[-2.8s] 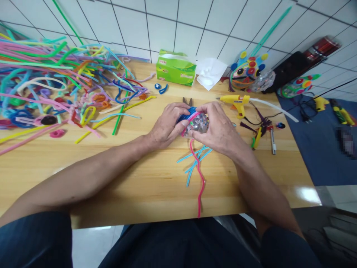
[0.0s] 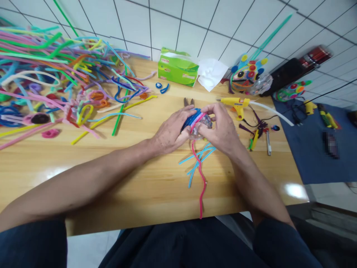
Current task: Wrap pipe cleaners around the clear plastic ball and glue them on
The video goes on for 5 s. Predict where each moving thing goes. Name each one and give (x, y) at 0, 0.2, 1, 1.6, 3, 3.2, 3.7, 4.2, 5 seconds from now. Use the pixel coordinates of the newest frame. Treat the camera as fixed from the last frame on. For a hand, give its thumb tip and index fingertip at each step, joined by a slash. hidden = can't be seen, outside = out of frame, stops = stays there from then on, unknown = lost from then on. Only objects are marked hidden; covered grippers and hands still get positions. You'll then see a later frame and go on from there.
left hand: (191, 130)/(198, 113) (192, 130)/(198, 113) (192, 128)/(198, 113) (192, 130)/(198, 113) (194, 124)/(197, 112) (194, 124)/(197, 112) (193, 121)/(196, 112) (197, 134)/(194, 101) (197, 136)/(189, 99)
right hand: (198, 125)/(201, 115) (198, 126)/(202, 115) (199, 125)/(201, 115) (198, 126)/(201, 115) (198, 123)/(199, 115) (198, 123)/(199, 115) (198, 125)/(199, 112) (190, 132)/(199, 102) (206, 117)/(206, 106)

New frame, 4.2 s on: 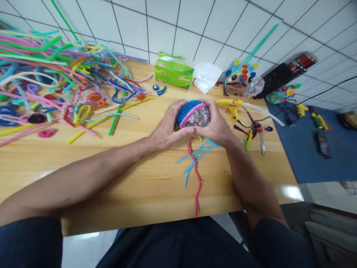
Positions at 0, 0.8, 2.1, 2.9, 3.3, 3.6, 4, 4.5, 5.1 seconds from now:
left hand: (192, 134)/(189, 102) (192, 135)/(185, 100) (191, 140)/(186, 106) (191, 134)/(185, 102) (188, 124)/(179, 109) (188, 124)/(182, 109) (191, 134)/(185, 107) (191, 139)/(187, 107) (185, 112)/(186, 110)
right hand: (186, 131)/(194, 103) (201, 117)/(201, 106) (192, 135)/(201, 113) (201, 130)/(206, 106) (193, 136)/(200, 112) (191, 136)/(201, 112) (187, 138)/(199, 111) (189, 138)/(199, 112) (191, 136)/(198, 111)

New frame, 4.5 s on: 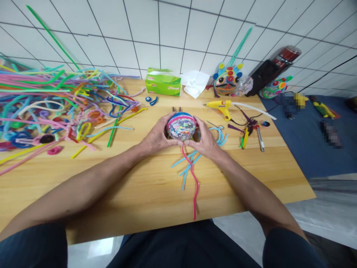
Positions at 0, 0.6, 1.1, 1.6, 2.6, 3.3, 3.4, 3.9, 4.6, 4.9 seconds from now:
left hand: (183, 143)/(177, 113) (173, 118)/(176, 117) (173, 122)/(176, 121) (171, 123)/(176, 121) (170, 121)/(174, 121) (170, 122)/(176, 117) (170, 122)/(177, 116) (169, 124)/(179, 118) stops
right hand: (182, 142)/(190, 116) (183, 140)/(189, 116) (183, 140)/(188, 115) (183, 141)/(188, 115) (183, 140)/(186, 114) stops

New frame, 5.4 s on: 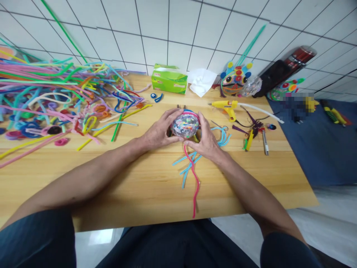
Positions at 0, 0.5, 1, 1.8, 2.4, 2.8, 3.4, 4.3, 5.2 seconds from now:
clear plastic ball wrapped with blue and pink pipe cleaners: (186, 124) (185, 124) (186, 124) (185, 123) (185, 117) (185, 117) (186, 118) stops
left hand: (183, 142)/(184, 111) (185, 140)/(184, 111) (186, 144)/(181, 109) (185, 141)/(182, 111) (186, 133)/(179, 103) (186, 131)/(181, 103) (185, 134)/(179, 103) (184, 132)/(181, 107) (189, 139)/(193, 129)
right hand: (182, 143)/(196, 111) (188, 141)/(192, 113) (185, 140)/(192, 115) (185, 139)/(193, 114) (186, 131)/(192, 107) (187, 130)/(192, 110) (199, 126)/(202, 107) (236, 108)/(233, 112) (220, 140)/(216, 144)

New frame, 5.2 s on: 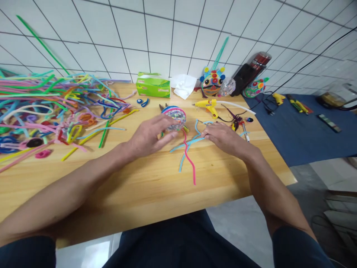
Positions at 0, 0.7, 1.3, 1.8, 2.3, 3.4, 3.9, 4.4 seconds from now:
light blue pipe cleaner: (205, 135) (218, 121) (187, 115) (182, 100) (175, 92) (175, 93) (173, 91) (173, 90)
pinkish-red pipe cleaner: (189, 159) (169, 169) (176, 172) stops
left hand: (175, 135)/(178, 126) (183, 146)/(183, 151) (185, 129)/(175, 135) (187, 104)/(178, 112) (179, 93)/(171, 103) (176, 90)/(169, 98) (172, 86)/(165, 93) (169, 85)/(163, 92)
right hand: (205, 135)/(202, 139) (217, 119)/(214, 127) (193, 109)/(186, 115) (187, 98)/(182, 103) (181, 95)/(177, 98) (176, 98)/(172, 94) stops

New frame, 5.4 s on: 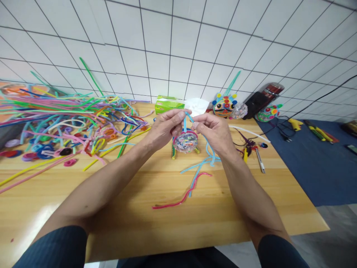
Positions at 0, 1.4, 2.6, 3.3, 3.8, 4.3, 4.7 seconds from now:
light blue pipe cleaner: (191, 118) (189, 119) (196, 123) (185, 91) (180, 83) (173, 73) (168, 77)
yellow hot glue gun: hidden hidden hidden (221, 127) (221, 127) (221, 115) (220, 108)
left hand: (189, 112)/(190, 118) (189, 116)/(190, 119) (191, 124)/(188, 125) (189, 115)/(179, 119) (189, 116)/(178, 117) (186, 115)/(178, 118) (185, 115)/(177, 118)
right hand: (191, 125)/(190, 123) (190, 126)/(189, 125) (199, 120)/(196, 123) (235, 114)/(233, 121) (219, 134)/(224, 133) (217, 123)/(217, 123) (211, 118)/(208, 117)

